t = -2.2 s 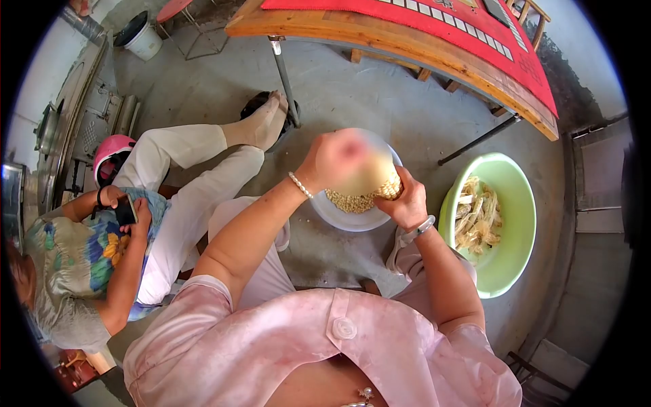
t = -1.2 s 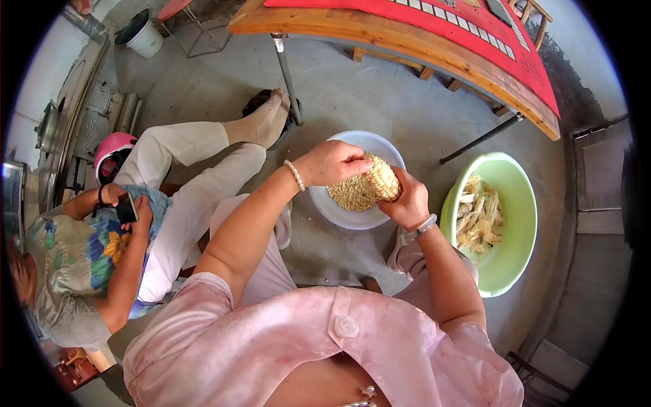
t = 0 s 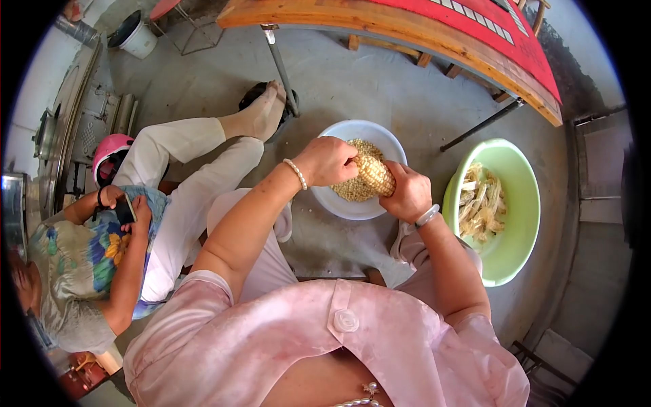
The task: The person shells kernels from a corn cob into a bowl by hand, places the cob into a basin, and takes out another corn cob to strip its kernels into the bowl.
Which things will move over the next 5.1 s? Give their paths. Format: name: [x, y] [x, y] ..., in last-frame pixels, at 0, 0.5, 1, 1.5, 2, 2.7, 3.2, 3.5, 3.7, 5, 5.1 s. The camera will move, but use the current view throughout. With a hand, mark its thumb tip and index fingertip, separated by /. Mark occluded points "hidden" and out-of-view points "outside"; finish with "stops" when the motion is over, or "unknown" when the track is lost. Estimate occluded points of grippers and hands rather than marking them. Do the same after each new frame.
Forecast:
yellow corn cob: [375, 175] [378, 168] [384, 161] [384, 164] [383, 164] [380, 167] [379, 167] [377, 173] [374, 174] [387, 169] [388, 168]
left hand: [350, 164]/[340, 163] [354, 152]/[349, 154] [358, 153]/[358, 150] [369, 148]/[373, 140] [365, 141]/[364, 142] [368, 150]/[352, 168] [359, 154]/[348, 169] [357, 161]/[348, 176] [355, 165]/[348, 180] [368, 153]/[357, 170] [368, 149]/[358, 166]
right hand: [384, 193]/[386, 164] [383, 193]/[387, 161] [383, 188]/[391, 155] [389, 182]/[396, 154] [393, 181]/[396, 153] [394, 179]/[394, 154] [395, 181]/[395, 152] [394, 183]/[392, 156] [396, 181]/[390, 158] [399, 179]/[396, 153] [397, 179]/[398, 151]

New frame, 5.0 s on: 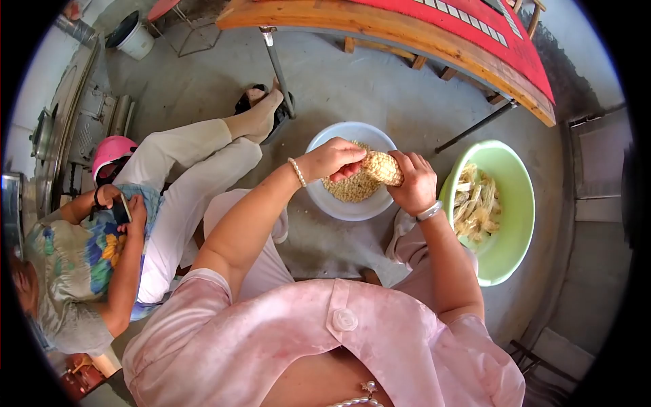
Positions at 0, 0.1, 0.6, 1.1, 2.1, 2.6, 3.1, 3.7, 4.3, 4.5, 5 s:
yellow corn cob: [382, 169] [383, 168] [385, 168] [382, 171] [388, 180] [377, 167] [380, 169] [384, 189] [380, 192] [384, 194] [388, 199]
left hand: [365, 153]/[353, 170] [364, 150]/[355, 166] [367, 167]/[375, 151] [377, 174]/[379, 146] [379, 170]/[385, 146] [383, 172]/[363, 152] [367, 145]/[359, 158] [374, 168]/[366, 170] [372, 167]/[359, 165] [373, 160]/[361, 167] [375, 164]/[372, 171]
right hand: [395, 179]/[392, 153] [393, 179]/[393, 151] [379, 191]/[381, 157] [376, 195]/[374, 163] [385, 194]/[374, 166] [363, 186]/[380, 152] [368, 188]/[377, 159] [375, 197]/[371, 180] [371, 201]/[365, 181] [381, 202]/[366, 185] [395, 201]/[367, 190]

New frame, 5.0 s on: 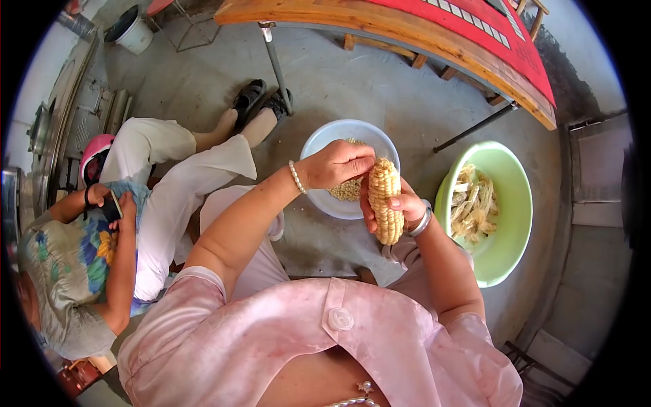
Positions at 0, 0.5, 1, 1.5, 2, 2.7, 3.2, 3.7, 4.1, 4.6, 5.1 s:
yellow corn cob: [386, 199] [385, 200] [379, 203] [380, 205] [382, 192] [380, 192] [383, 184] [380, 183] [376, 163] [374, 164] [370, 174]
left hand: [373, 164]/[370, 171] [376, 176]/[385, 165] [375, 169]/[380, 168] [378, 167]/[385, 173] [366, 164]/[368, 155] [360, 153]/[363, 150] [364, 148]/[372, 146] [376, 173]/[380, 150] [377, 158]/[371, 142] [365, 146]/[354, 157] [351, 160]/[341, 161]
right hand: [393, 203]/[364, 190] [392, 202]/[363, 193] [379, 201]/[357, 193] [380, 203]/[358, 196] [371, 195]/[366, 182] [363, 187]/[367, 170] [370, 180]/[368, 166] [374, 182]/[368, 168] [364, 182]/[382, 155] [361, 185]/[377, 160] [365, 194]/[377, 165]

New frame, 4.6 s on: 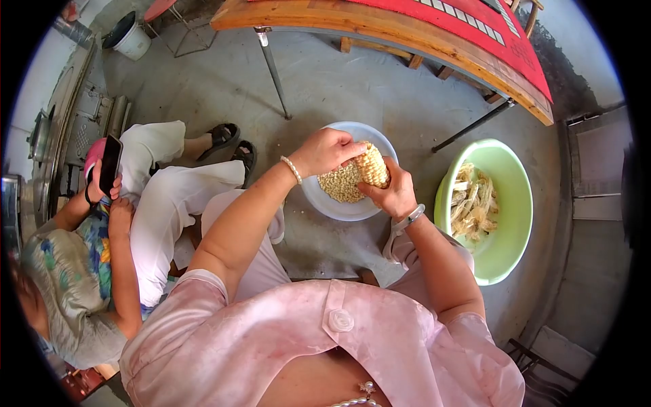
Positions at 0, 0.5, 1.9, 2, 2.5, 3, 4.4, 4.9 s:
left hand: [362, 148]/[351, 159] [348, 163]/[339, 163] [362, 163]/[344, 164] [362, 163]/[344, 162] [361, 158]/[347, 158] [355, 152]/[348, 157] [365, 180]/[380, 157] [363, 163]/[351, 165]

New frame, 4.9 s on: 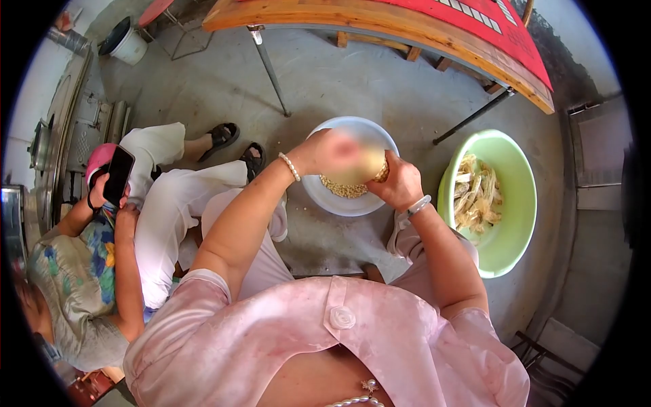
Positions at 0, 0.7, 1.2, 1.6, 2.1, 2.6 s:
yellow corn cob: [373, 165] [369, 170] [368, 174] [368, 174] [375, 166] [381, 178]
left hand: [361, 156]/[349, 159] [354, 167]/[347, 161] [354, 170]/[347, 166] [356, 168]/[350, 166] [363, 154]/[354, 165] [364, 152]/[356, 159]
right hand: [367, 181]/[380, 155] [372, 184]/[382, 164] [373, 186]/[383, 172] [372, 188]/[384, 173] [371, 185]/[385, 164] [367, 187]/[369, 164]

